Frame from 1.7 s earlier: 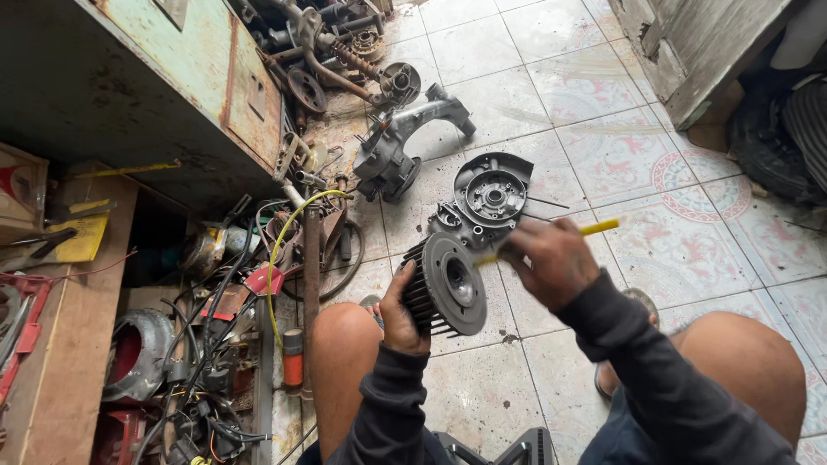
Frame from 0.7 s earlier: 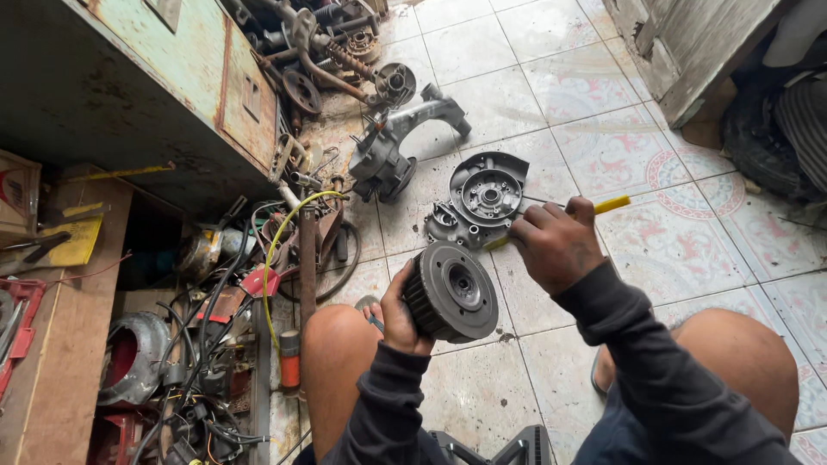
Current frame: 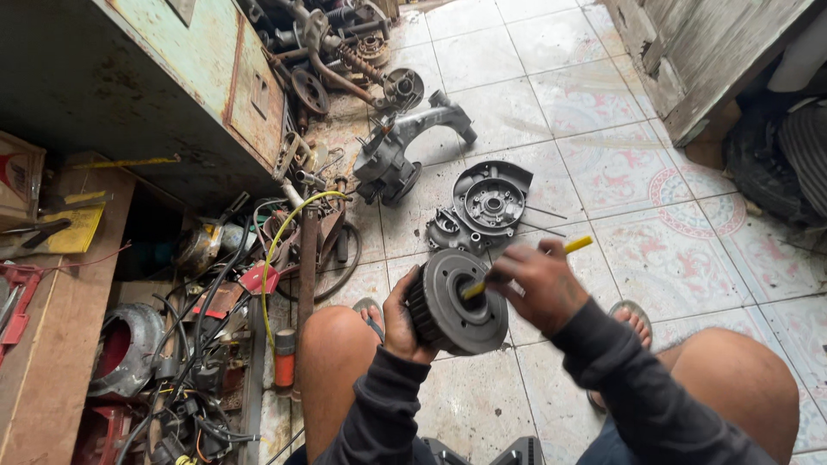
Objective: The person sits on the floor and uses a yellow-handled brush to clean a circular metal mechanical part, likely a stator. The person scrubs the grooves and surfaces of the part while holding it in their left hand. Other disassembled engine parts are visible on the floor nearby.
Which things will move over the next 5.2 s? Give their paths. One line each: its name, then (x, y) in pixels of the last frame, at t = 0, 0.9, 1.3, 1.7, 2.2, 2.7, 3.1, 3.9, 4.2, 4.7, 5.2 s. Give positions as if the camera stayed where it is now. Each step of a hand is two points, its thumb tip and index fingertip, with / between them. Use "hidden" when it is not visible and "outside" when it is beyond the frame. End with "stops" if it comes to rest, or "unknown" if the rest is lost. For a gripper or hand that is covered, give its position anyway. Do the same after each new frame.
round finned metal flywheel: (457, 302) (458, 307) (462, 308) (458, 308) (458, 312) (467, 313) (466, 313) (472, 313) (464, 317) (477, 317) (468, 313)
yellow-handled brush: (525, 267) (534, 265) (538, 263) (520, 273) (531, 265) (527, 271) (530, 269) (531, 262) (526, 268) (528, 259) (531, 240)
left hand: (420, 265)/(444, 269) (423, 267)/(446, 273) (424, 270)/(454, 266) (415, 268)/(448, 267) (413, 274)/(443, 273) (424, 273)/(456, 273) (424, 275)/(453, 274) (434, 276)/(452, 272) (432, 273)/(450, 273) (441, 273)/(461, 274) (426, 273)/(449, 275)
right hand: (486, 284)/(498, 282) (496, 281)/(506, 275) (501, 278)/(502, 275) (480, 291)/(487, 287) (491, 268)/(490, 265) (487, 269)/(495, 272) (488, 269)/(495, 274) (494, 265)/(498, 267) (491, 271)/(492, 267) (492, 266)/(492, 262) (489, 250)/(494, 250)

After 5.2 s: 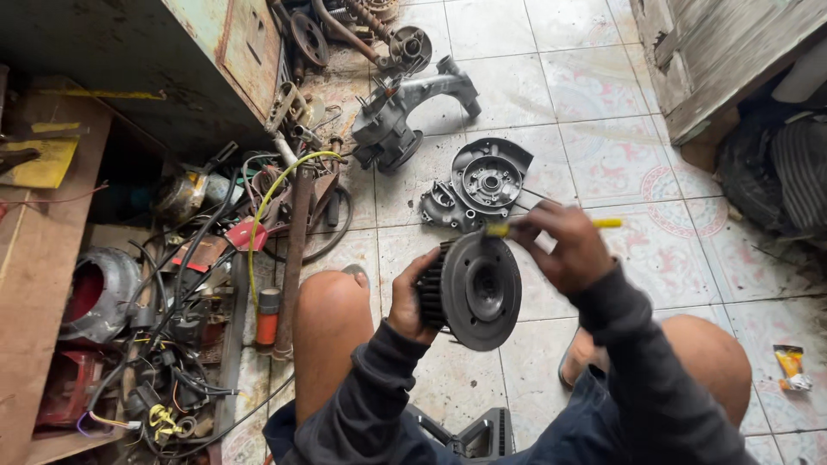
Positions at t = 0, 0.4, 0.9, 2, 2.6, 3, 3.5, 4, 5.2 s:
round finned metal flywheel: (472, 292) (449, 285) (439, 270) (423, 248) (436, 264) (436, 284) (452, 290) (451, 297) (465, 295)
yellow-handled brush: (550, 227) (497, 272) (522, 255) (507, 285) (537, 279) (548, 292) (543, 261) (497, 294) (517, 268)
left hand: (434, 248)/(456, 253) (405, 253)/(428, 250) (394, 246)/(411, 241) (374, 226)/(397, 216) (376, 235)/(401, 227) (378, 244)/(401, 242) (421, 255)/(438, 254) (420, 255)/(442, 261) (429, 247)/(457, 253)
right hand: (507, 233)/(511, 234) (462, 282)/(452, 275) (476, 262)/(477, 264) (462, 281)/(466, 287) (492, 277)/(493, 281) (501, 293)/(501, 295) (497, 254)/(500, 261) (470, 300)/(458, 303) (485, 264)/(490, 265)

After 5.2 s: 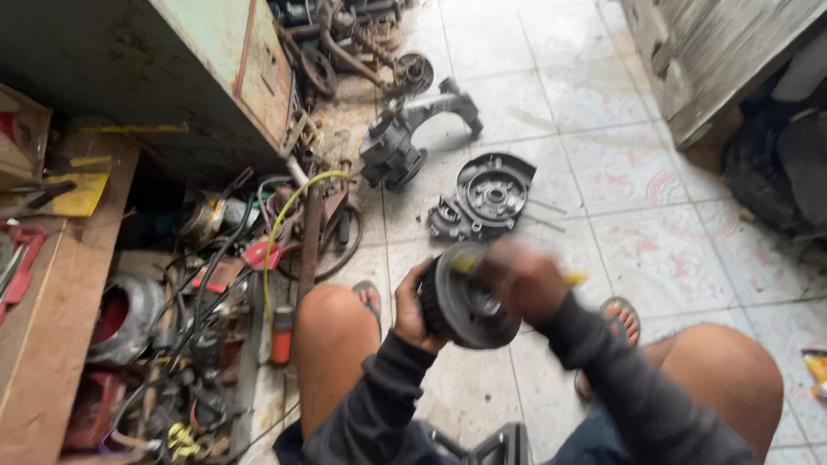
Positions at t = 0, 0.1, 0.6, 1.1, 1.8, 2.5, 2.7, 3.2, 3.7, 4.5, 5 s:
round finned metal flywheel: (468, 298) (464, 297) (460, 300) (464, 302) (454, 286) (440, 265) (467, 287) (457, 279) (471, 284) (492, 305) (509, 259)
yellow-handled brush: (517, 270) (497, 295) (490, 302) (491, 301) (535, 263) (537, 275) (546, 271) (519, 286) (525, 271) (540, 311) (543, 295)
left hand: (431, 254)/(458, 258) (433, 246)/(437, 276) (431, 256)/(439, 276) (434, 262)/(453, 269) (413, 249)/(418, 276) (385, 236)/(407, 234) (426, 258)/(448, 256) (424, 256)/(438, 236) (422, 251)/(448, 251) (438, 255)/(479, 260) (503, 303)/(462, 249)
right hand: (485, 268)/(491, 269) (459, 298)/(463, 301) (458, 310)/(458, 315) (454, 307)/(456, 309) (498, 261)/(504, 262) (494, 262)/(500, 268) (500, 262)/(508, 266) (492, 276)/(504, 289) (522, 254)/(513, 259) (545, 275)/(526, 271) (562, 250)/(538, 247)

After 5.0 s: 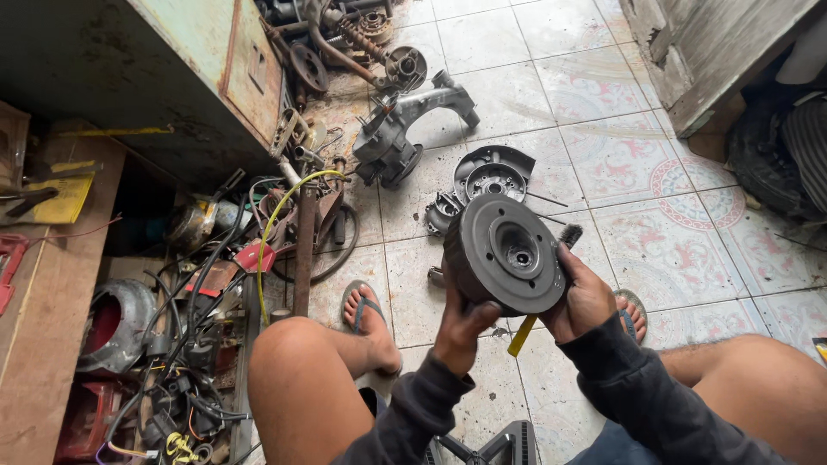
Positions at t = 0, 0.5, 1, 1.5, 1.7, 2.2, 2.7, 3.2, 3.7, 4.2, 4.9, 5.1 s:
round finned metal flywheel: (507, 256) (478, 207) (472, 255) (489, 268) (490, 270) (500, 283) (505, 286) (503, 280) (501, 285) (498, 281) (511, 277) (506, 280)
yellow-handled brush: (544, 292) (527, 292) (553, 223) (541, 219) (523, 233) (524, 226) (545, 213) (561, 195) (508, 243) (514, 255) (579, 206) (530, 242)
left hand: (501, 303)/(456, 248) (427, 199)/(445, 192) (433, 234)/(452, 230) (450, 235)/(472, 232) (448, 234)/(472, 226) (456, 238)/(484, 236) (464, 239)/(493, 241) (460, 237)/(489, 238) (464, 238)/(492, 240) (461, 239)/(486, 242) (466, 231)/(501, 237) (470, 235)/(495, 239)
right hand: (562, 243)/(537, 242) (545, 249)/(548, 273) (513, 222)/(512, 210) (501, 225)/(496, 219) (479, 251)/(474, 250) (518, 214)/(522, 221) (516, 228)/(512, 234) (517, 209)/(527, 205) (473, 255)/(485, 258) (475, 275)/(483, 282) (535, 211)/(539, 215) (498, 256)/(497, 264)

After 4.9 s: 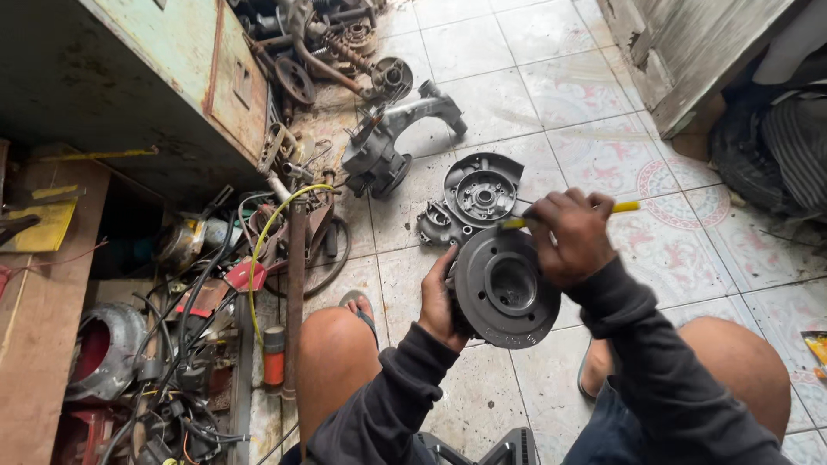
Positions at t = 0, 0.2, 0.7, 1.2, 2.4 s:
yellow-handled brush: (569, 216) (522, 254) (518, 270) (568, 220) (557, 216)
right hand: (526, 222)/(530, 226) (490, 269)/(490, 276) (483, 286)/(486, 297) (531, 223)/(529, 229) (531, 240)/(516, 235)

